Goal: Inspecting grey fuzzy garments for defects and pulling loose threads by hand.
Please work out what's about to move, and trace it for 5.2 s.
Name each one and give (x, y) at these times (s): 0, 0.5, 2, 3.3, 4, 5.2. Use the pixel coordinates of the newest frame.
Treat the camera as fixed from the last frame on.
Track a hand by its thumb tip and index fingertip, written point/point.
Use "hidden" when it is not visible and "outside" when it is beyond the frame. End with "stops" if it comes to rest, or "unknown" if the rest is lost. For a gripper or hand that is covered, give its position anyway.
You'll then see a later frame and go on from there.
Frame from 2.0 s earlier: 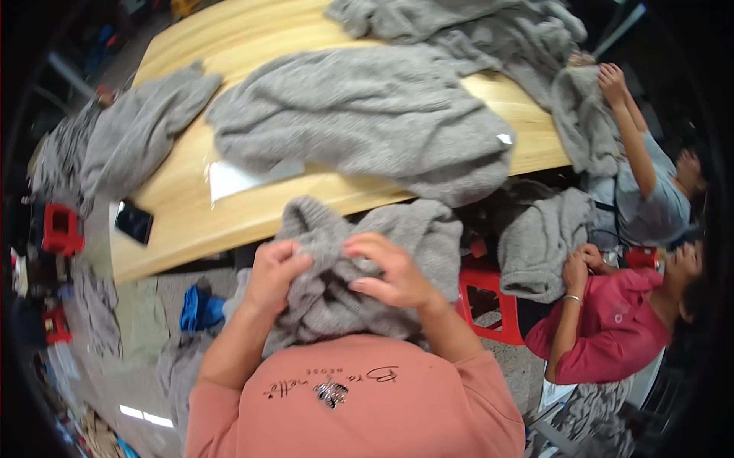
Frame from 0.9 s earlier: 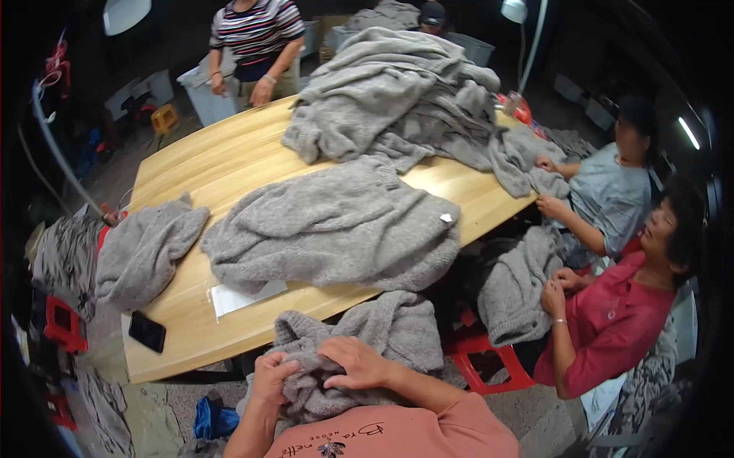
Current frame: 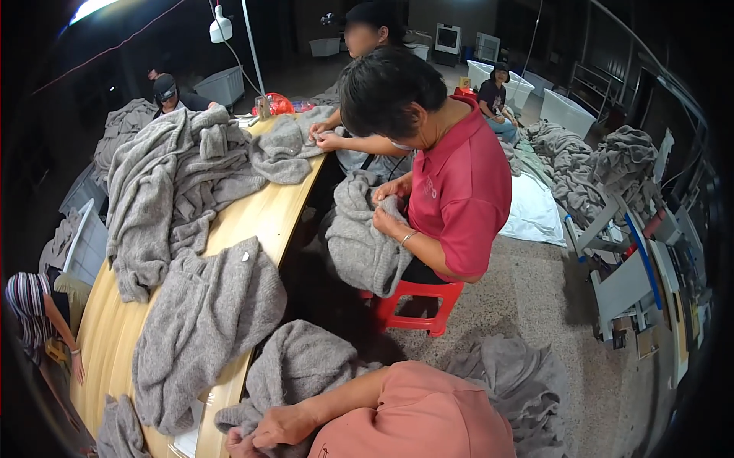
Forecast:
grey fuzzy sweater: (258, 418) (254, 418) (267, 413) (282, 433) (286, 438) (286, 441)
left hand: (250, 433)/(245, 428) (253, 438)/(254, 431) (271, 431)/(274, 428) (272, 438)/(271, 434) (273, 442)/(270, 438) (271, 442)/(273, 441)
right hand: (274, 446)/(270, 443) (266, 445)/(263, 443) (278, 430)/(274, 430) (281, 430)/(274, 430) stops

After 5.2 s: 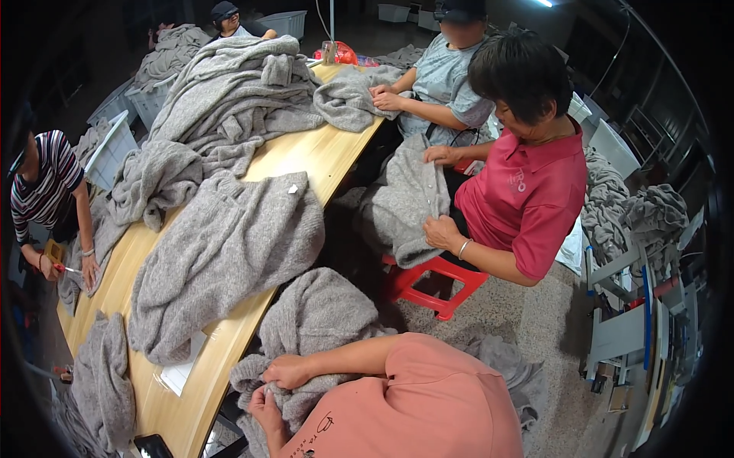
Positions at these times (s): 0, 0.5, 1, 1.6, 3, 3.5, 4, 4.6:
grey fuzzy sweater: (283, 392) (283, 396) (283, 399) (281, 397) (267, 395) (264, 395) (265, 388) (270, 384)
left hand: (267, 390)/(268, 389) (265, 390)/(271, 399) (265, 392)/(272, 400) (268, 397)/(273, 402) (260, 409)/(261, 415) (265, 411)/(264, 414) (266, 409)/(268, 409) (235, 401)/(236, 394)
right hand: (280, 384)/(276, 382) (277, 385)/(276, 381) (277, 389)/(277, 385) (274, 391)/(268, 388) (270, 404)/(271, 399) (272, 410)/(272, 406) (270, 405)/(269, 401) (288, 374)/(271, 359)

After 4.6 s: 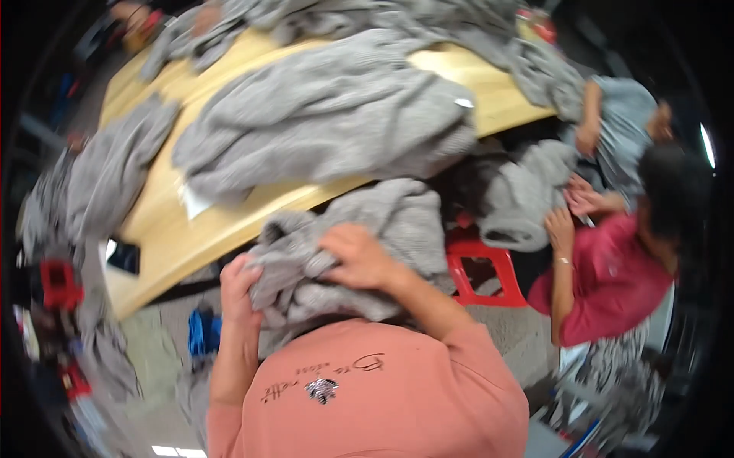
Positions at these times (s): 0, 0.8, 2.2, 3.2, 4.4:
left hand: (256, 271)/(260, 263) (297, 265)/(293, 256) (285, 273)/(286, 266) (263, 277)/(266, 270) (267, 278)/(271, 273)
right hand: (328, 271)/(323, 247) (307, 287)/(298, 284) (306, 268)/(291, 259) (311, 257)/(301, 246) (299, 264)/(291, 259)

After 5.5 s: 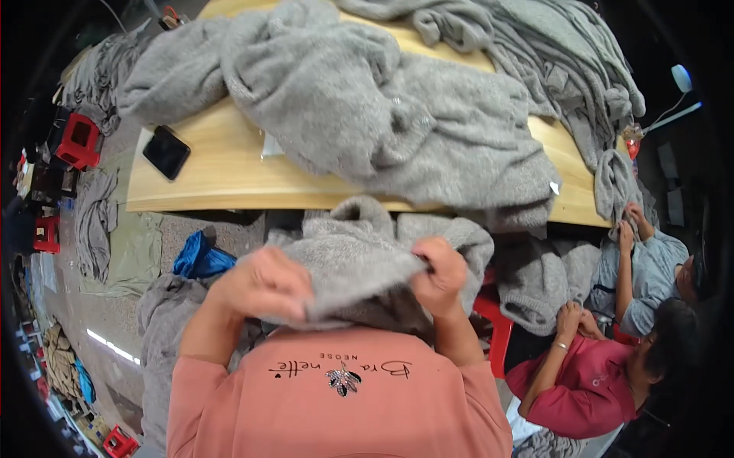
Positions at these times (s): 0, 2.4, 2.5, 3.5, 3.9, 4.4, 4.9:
grey fuzzy sweater: (350, 273) outside (149, 380) (149, 380) (149, 380) (149, 380) hidden
grey fuzzy sweater: (459, 243) (312, 271) (310, 276) (335, 285) (344, 282) (332, 272) (184, 252)
right hand: (414, 252)/(416, 245) (385, 280)/(376, 266) (381, 275)/(371, 266) (422, 253)/(419, 243) (447, 287)/(444, 281) (364, 276)/(371, 256) (331, 331)/(319, 297)

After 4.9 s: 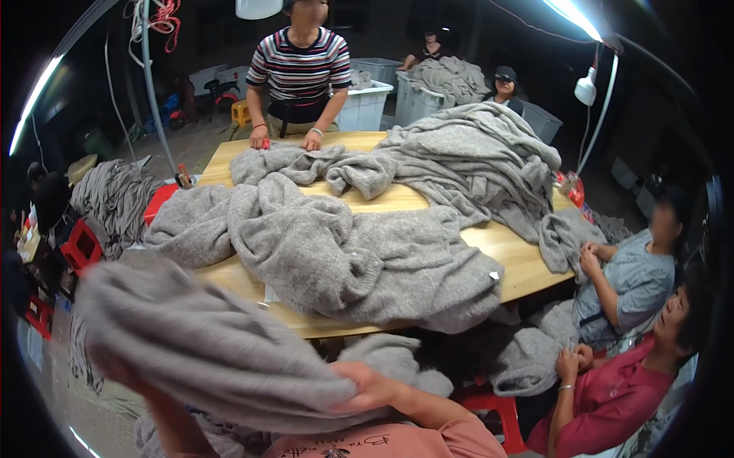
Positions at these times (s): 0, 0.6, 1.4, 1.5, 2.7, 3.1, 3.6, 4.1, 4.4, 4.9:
grey fuzzy sweater: (224, 349) (321, 361) (369, 384) (369, 382) (396, 374) (382, 381) (383, 378) (390, 378) (391, 383) (395, 381)
left hand: (152, 344)/(142, 335) (350, 315)/(350, 306) (405, 407)/(409, 381) (405, 404)/(410, 378) (410, 349)/(413, 346) (387, 380)/(395, 371) (382, 377)/(380, 372) (395, 373)/(399, 373) (391, 368)/(398, 372) (332, 409)/(339, 406)
right hand: (331, 411)/(319, 386) (411, 364)/(412, 337) (437, 380)/(435, 379) (438, 373)/(435, 369) (403, 406)/(398, 397) (403, 386)/(420, 362) (394, 373)/(399, 356) (397, 366)/(405, 346) (390, 376)/(389, 355) (440, 355)/(441, 347)

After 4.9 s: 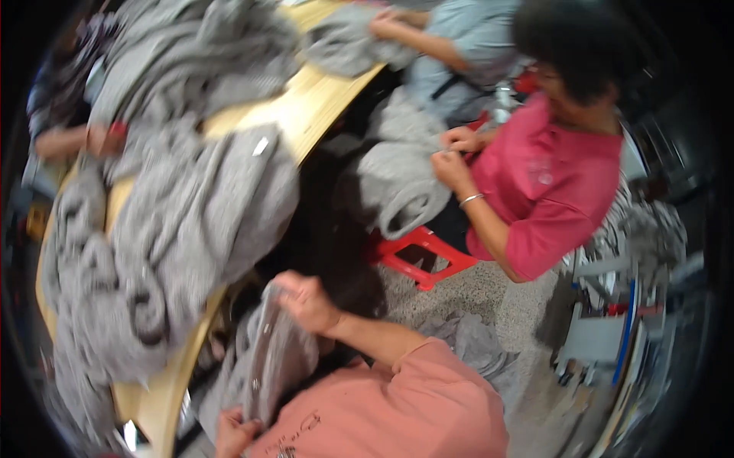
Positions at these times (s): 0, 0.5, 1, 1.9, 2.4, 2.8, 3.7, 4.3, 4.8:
grey fuzzy sweater: (266, 361) (267, 378) (266, 375) (253, 380) (249, 385) (270, 372) (261, 359) (279, 340) (260, 351)
left hand: (259, 422)/(260, 414) (244, 408)/(241, 405) (289, 348)/(285, 334) (267, 346)/(265, 341) (259, 353)/(257, 354) (246, 344)/(248, 344) (278, 329)/(277, 330) (268, 301)/(268, 300) (283, 325)/(285, 326)
right hand: (274, 301)/(269, 291) (308, 360)/(298, 344) (309, 353)/(305, 349) (272, 359)/(266, 333) (257, 339)/(259, 340) (273, 374)/(288, 347) (277, 319)/(279, 303) (315, 297)/(303, 290) (293, 325)/(283, 322)

